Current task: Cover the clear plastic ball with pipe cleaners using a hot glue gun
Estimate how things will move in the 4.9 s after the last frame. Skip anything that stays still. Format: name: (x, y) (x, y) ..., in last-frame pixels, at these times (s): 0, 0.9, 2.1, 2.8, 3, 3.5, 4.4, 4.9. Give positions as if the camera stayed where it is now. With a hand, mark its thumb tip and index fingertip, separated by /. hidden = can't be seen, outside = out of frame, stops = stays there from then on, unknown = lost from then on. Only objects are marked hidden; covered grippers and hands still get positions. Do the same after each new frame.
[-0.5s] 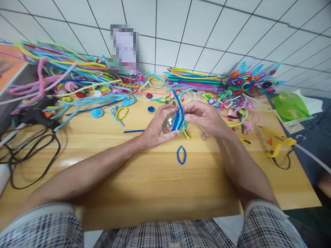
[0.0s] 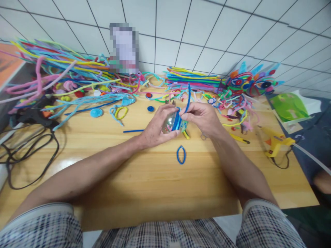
right hand: (178, 116)/(182, 117) (175, 114)/(183, 115) (175, 113)/(182, 114) (176, 114)/(180, 111) (176, 115)/(180, 113) (176, 112)/(180, 112) (177, 113)/(177, 109) (173, 123)/(177, 115)

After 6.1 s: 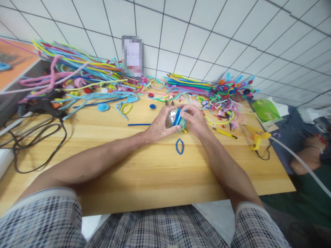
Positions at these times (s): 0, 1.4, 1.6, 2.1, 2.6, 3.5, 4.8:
left hand: (180, 129)/(177, 108) (181, 126)/(177, 110) (180, 121)/(176, 110) (179, 122)/(176, 112) (180, 124)/(177, 112) (179, 122)/(175, 111) (180, 127)/(179, 115)
right hand: (178, 113)/(182, 113) (176, 116)/(182, 114) (175, 116)/(181, 114) (180, 116)/(184, 117) (180, 118)/(182, 121) (177, 118)/(176, 116) (179, 117)/(179, 120)

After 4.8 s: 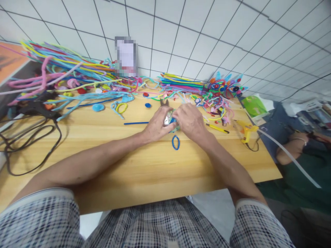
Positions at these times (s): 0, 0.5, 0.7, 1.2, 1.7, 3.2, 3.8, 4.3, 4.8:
yellow hot glue gun: (249, 131) (249, 131) (249, 131) (249, 131) (249, 131) (249, 131) (249, 131) (249, 130) (256, 128)
right hand: (173, 114)/(174, 117) (188, 117)/(187, 119) (181, 120)/(179, 118) (181, 118)/(178, 121) (182, 122)/(181, 124) (211, 123)/(212, 126) (216, 122)/(219, 128) (245, 137)/(251, 139) (249, 127)/(249, 129)

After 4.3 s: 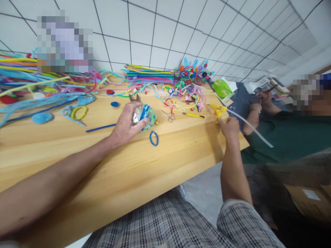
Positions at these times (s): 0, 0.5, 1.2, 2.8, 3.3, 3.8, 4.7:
yellow hot glue gun: (220, 112) (224, 108) (198, 111) (223, 96) (222, 101) (217, 99) (219, 102)
right hand: (217, 118)/(223, 119) (219, 109)/(220, 111) (193, 118)/(197, 118) (218, 104)/(220, 104) (218, 106)/(223, 107) (213, 104)/(217, 102) (215, 108)/(220, 107)

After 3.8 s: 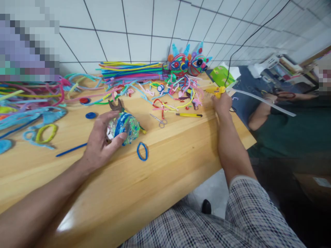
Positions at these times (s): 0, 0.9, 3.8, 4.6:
right hand: (213, 97)/(216, 94) (215, 102)/(220, 100) stops

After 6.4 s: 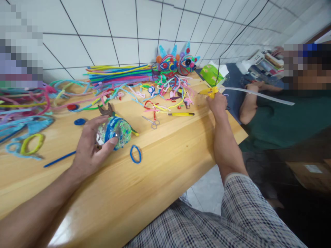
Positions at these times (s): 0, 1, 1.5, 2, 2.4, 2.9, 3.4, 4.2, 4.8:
yellow hot glue gun: (210, 92) (210, 92) (209, 91) (211, 91) (210, 92) (212, 91) (214, 91) (197, 99) (165, 114)

